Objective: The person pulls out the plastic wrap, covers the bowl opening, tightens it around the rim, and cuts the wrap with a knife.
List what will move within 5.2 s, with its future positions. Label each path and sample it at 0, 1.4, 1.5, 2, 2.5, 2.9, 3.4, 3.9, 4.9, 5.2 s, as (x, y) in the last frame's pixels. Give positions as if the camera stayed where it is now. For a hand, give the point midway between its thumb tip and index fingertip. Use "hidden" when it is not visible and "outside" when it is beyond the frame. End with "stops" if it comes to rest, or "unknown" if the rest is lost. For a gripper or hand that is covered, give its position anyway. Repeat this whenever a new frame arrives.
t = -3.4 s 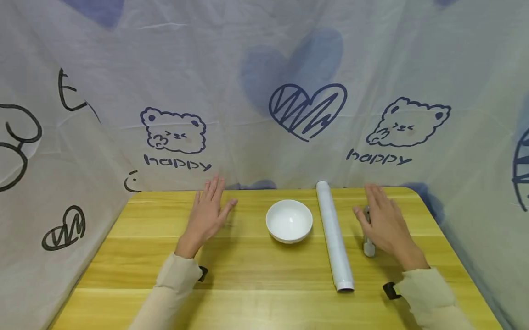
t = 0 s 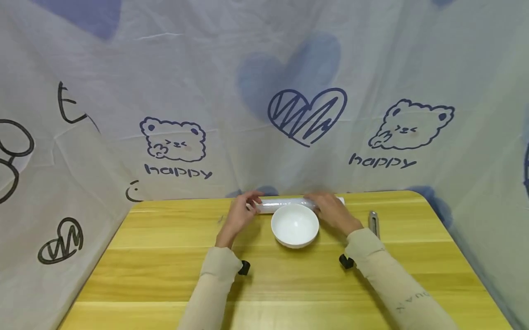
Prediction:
left hand: (261, 202) (251, 201) (251, 201) (251, 201) (251, 201) (251, 202) (251, 202) (251, 199) (246, 188) (245, 186)
right hand: (304, 201) (322, 204) (322, 203) (323, 202) (329, 200) (330, 202) (331, 201) (330, 192) (334, 183) (335, 181)

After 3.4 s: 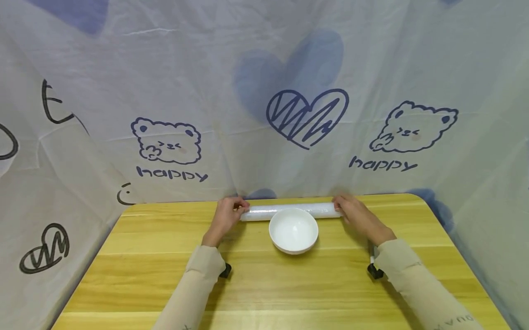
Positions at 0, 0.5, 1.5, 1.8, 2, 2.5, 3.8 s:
left hand: (248, 205) (248, 202) (243, 192) (242, 189) (242, 186) (236, 177) (234, 159)
right hand: (331, 205) (329, 196) (334, 186) (334, 185) (334, 182) (333, 172) (337, 153)

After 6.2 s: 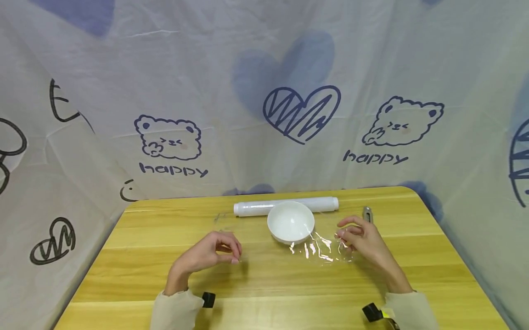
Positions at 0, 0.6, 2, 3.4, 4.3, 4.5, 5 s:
left hand: (239, 255) (240, 262) (253, 249) (269, 229) (269, 224) (269, 225) (270, 231)
right hand: (333, 225) (333, 235) (321, 246) (306, 231) (307, 219) (308, 218) (326, 206)

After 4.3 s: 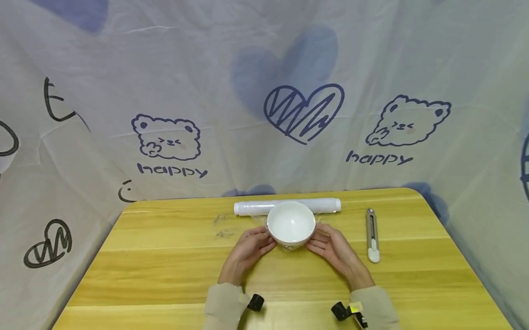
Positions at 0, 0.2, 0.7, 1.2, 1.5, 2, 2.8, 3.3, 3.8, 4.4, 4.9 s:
white bowl: (291, 225) (291, 224) (291, 225) (292, 225) (291, 225) (287, 229) (283, 230) stops
roll of plastic wrap: (288, 204) (288, 204) (288, 204) (287, 204) (289, 205) (301, 215) (311, 239) (312, 237) (311, 237) (311, 237) (315, 235)
left hand: (269, 226) (270, 227) (271, 233) (274, 230) (270, 227) (260, 219) (260, 209) (260, 210) (269, 227) stops
right hand: (309, 221) (309, 220) (328, 208) (307, 195) (313, 203) (319, 220) (311, 241) (310, 224) (307, 230) (309, 228) (310, 225)

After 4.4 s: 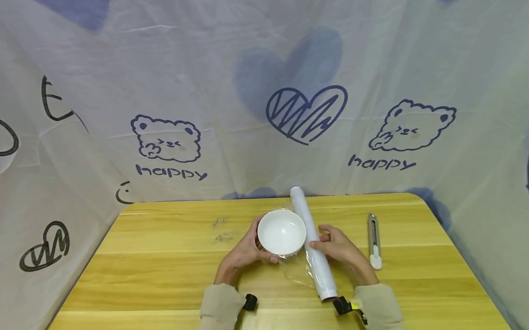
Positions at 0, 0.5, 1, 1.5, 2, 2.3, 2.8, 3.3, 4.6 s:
white bowl: (282, 233) (281, 234) (281, 233) (279, 234) (277, 235) (275, 235) stops
roll of plastic wrap: (312, 242) (315, 240) (323, 233) (324, 231) (326, 235) (325, 237) (327, 240) (330, 243) (331, 246)
right hand: (310, 233) (311, 230) (315, 223) (319, 217) (319, 223) (318, 224) (323, 224) (323, 228) (364, 221)

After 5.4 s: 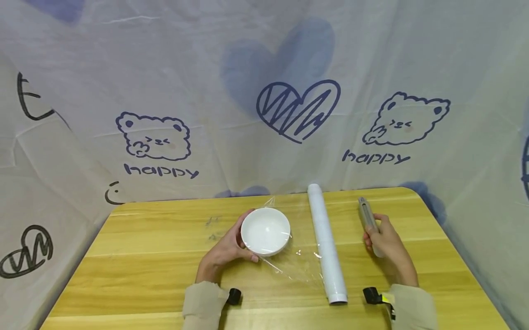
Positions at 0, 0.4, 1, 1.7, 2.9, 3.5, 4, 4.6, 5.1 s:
grey utility knife: (370, 225) (361, 223) (358, 221) (360, 215) (313, 205) (316, 200) (313, 197) (310, 194) (313, 200)
left hand: (256, 230) (256, 230) (255, 230) (253, 229) (297, 188) (296, 192) (300, 194) stops
right hand: (363, 217) (355, 220) (352, 221) (357, 221) (312, 206) (313, 203) (312, 200) (310, 199) (312, 205)

